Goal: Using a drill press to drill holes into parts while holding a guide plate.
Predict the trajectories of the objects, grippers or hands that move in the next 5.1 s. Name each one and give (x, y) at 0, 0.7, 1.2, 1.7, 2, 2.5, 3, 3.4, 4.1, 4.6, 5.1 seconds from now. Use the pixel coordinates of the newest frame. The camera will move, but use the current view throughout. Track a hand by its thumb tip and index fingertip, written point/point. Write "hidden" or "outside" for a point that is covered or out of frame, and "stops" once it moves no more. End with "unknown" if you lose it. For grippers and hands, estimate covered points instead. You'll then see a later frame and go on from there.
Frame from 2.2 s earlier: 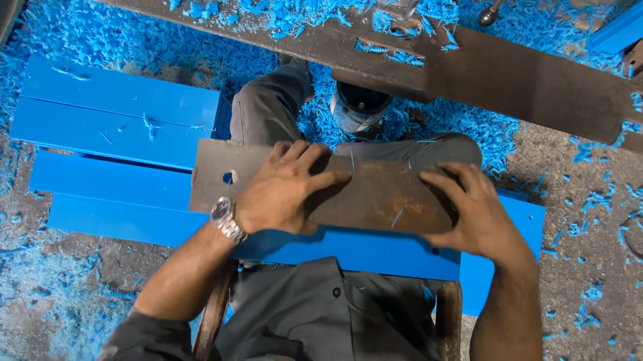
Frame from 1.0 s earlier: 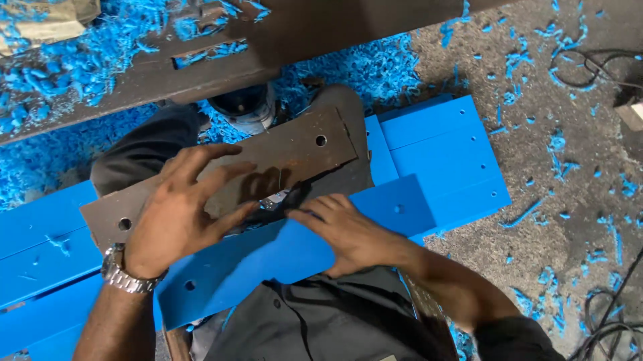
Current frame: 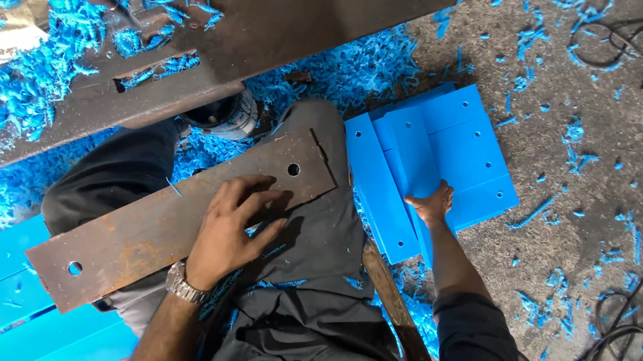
rusty metal guide plate with two holes: (183, 219) (179, 214) (199, 215) (243, 222) (220, 217) (206, 219) (205, 219) (205, 219) (205, 219) (202, 216) (188, 231)
blue plastic bar: (420, 180) (406, 174) (425, 188) hidden hidden hidden hidden hidden hidden hidden hidden
blue plastic bar: (55, 333) (55, 333) (55, 333) (55, 333) (55, 333) (78, 340) outside outside (270, 257) (242, 271) (242, 271)
left hand: (281, 223)/(279, 192) (276, 216)/(272, 188) (220, 239)/(210, 214) (135, 320)/(118, 326) (173, 299)/(159, 319) (162, 298)/(172, 309) (126, 358)/(138, 338) (123, 348)/(150, 320) (146, 329)/(143, 316) (79, 288)/(85, 279) (61, 294)/(43, 288)
right hand: (406, 197)/(444, 178) (408, 186)/(433, 167) (405, 137)/(419, 121) (188, 262)/(162, 233) (148, 256)/(131, 232) (135, 257)/(116, 234) (146, 345)/(155, 326) (145, 325)/(159, 314) (419, 170)/(424, 181) (344, 147)/(354, 136) (353, 143)/(371, 129)

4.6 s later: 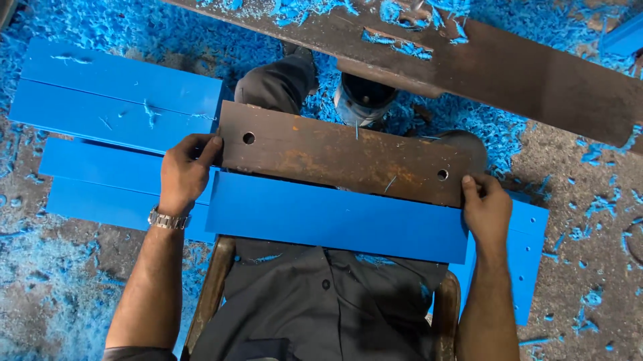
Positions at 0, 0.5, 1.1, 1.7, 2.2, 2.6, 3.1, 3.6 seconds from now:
rusty metal guide plate with two holes: (345, 155) (349, 159) (354, 198) (349, 224) (348, 222) (346, 218) (300, 112) (292, 86)
left hand: (217, 142)/(215, 139) (214, 138)/(208, 124) (208, 184)/(206, 178) (213, 216)/(209, 209) (243, 212)/(223, 183) (332, 256)/(372, 202) (297, 157)/(317, 91) (302, 133)/(313, 65)
right hand: (463, 179)/(472, 176) (484, 180)/(510, 179) (491, 226)/(501, 220) (476, 248)/(485, 241) (479, 239)/(488, 234) (465, 241)/(461, 243) (433, 122)/(428, 117) (478, 63)/(493, 51)

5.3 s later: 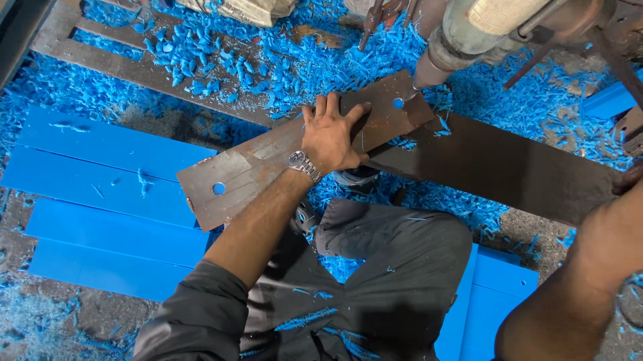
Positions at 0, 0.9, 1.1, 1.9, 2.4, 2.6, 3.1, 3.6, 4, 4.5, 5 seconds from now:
rusty metal guide plate with two holes: (307, 147) (308, 147) (307, 147) (306, 147) (297, 146) (285, 143) (323, 151) (307, 145) (309, 149) stops
drill press feed handle with black knob: (603, 50) (568, 98) (558, 101) (595, 94) (618, 87) (612, 82) (615, 87) (591, 93) (557, 99) (542, 99) (539, 99)
left hand: (362, 162)/(368, 105) (364, 163)/(366, 104) (363, 162)/(367, 103) (362, 164)/(366, 104) (356, 162)/(360, 103) (343, 151)/(341, 92) (378, 169)/(385, 113) (365, 158)/(366, 102) (367, 163)/(368, 103) stops
right hand: (638, 201)/(615, 198) (538, 179)/(561, 162) (521, 179)/(538, 166) (595, 171)/(579, 163) outside/(622, 161) outside/(614, 152) outside/(616, 157) (595, 164)/(585, 158) (519, 175)/(520, 168) (497, 165)/(496, 162) (489, 163)/(497, 164)

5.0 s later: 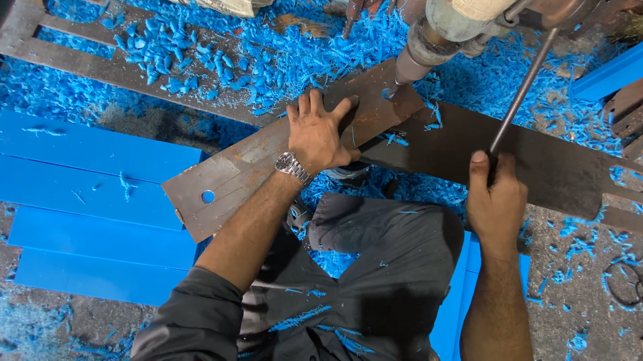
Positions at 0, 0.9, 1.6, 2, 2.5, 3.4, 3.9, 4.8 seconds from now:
drill press feed handle with black knob: (525, 88) (519, 85) (515, 79) (512, 71) (513, 66) (518, 44) (570, 20) (565, 26)
right hand: (477, 154)/(485, 155) (465, 142)/(476, 148) (462, 125)/(479, 123) (459, 117)/(479, 116) (462, 100)/(482, 100) (468, 64)/(504, 58) (469, 47)/(482, 43) (548, 49)/(547, 65)

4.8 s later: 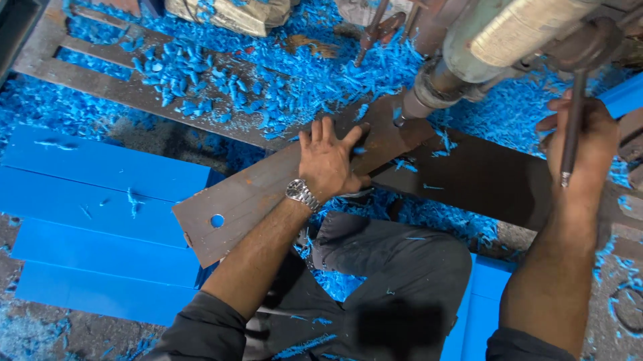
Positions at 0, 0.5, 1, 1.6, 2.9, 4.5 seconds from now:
rusty metal guide plate with two holes: (306, 172) (299, 172) (302, 171) (303, 174) (305, 175) (295, 193)
drill press feed handle with black knob: (581, 75) (568, 88) (562, 89) (560, 96) (550, 84) (568, 70)
left hand: (368, 184)/(366, 122) (362, 185)/(358, 127) (364, 185)/(360, 126) (365, 186)/(362, 130) (365, 189)/(361, 132) (351, 210)/(353, 151)
right hand: (563, 97)/(561, 110) (539, 107)/(527, 128) (538, 111)/(531, 137) (533, 120)/(521, 136) (524, 91)/(517, 93) outside

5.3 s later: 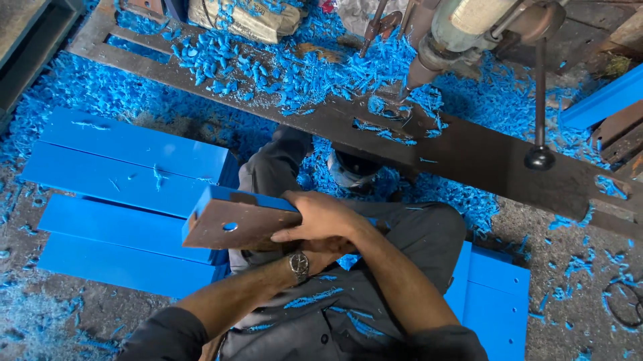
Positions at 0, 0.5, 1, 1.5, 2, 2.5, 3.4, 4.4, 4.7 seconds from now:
rusty metal guide plate with two holes: (251, 221) (363, 192) (463, 206) (317, 186) (292, 169) (289, 167) (315, 153) (324, 143) (325, 143)
blue plastic bar: (251, 201) (369, 160) (475, 163) hidden hidden hidden hidden hidden hidden
drill press feed handle with black knob: (541, 85) (541, 85) (541, 85) (541, 85) (541, 85) (541, 85) hidden (595, 41) (581, 60)
left hand: (345, 245)/(360, 230) (355, 261)/(367, 245) (375, 235)/(399, 185) (274, 230)/(293, 171) (269, 216)/(272, 157) (332, 190)/(331, 137) (358, 171)/(355, 121) (369, 162)/(362, 109) (372, 158)/(362, 106)
right hand: (278, 241)/(290, 211) (353, 208)/(362, 188) (548, 230)/(546, 188) (372, 189)/(367, 184) (349, 161)/(344, 160) (461, 148)/(484, 144) unknown

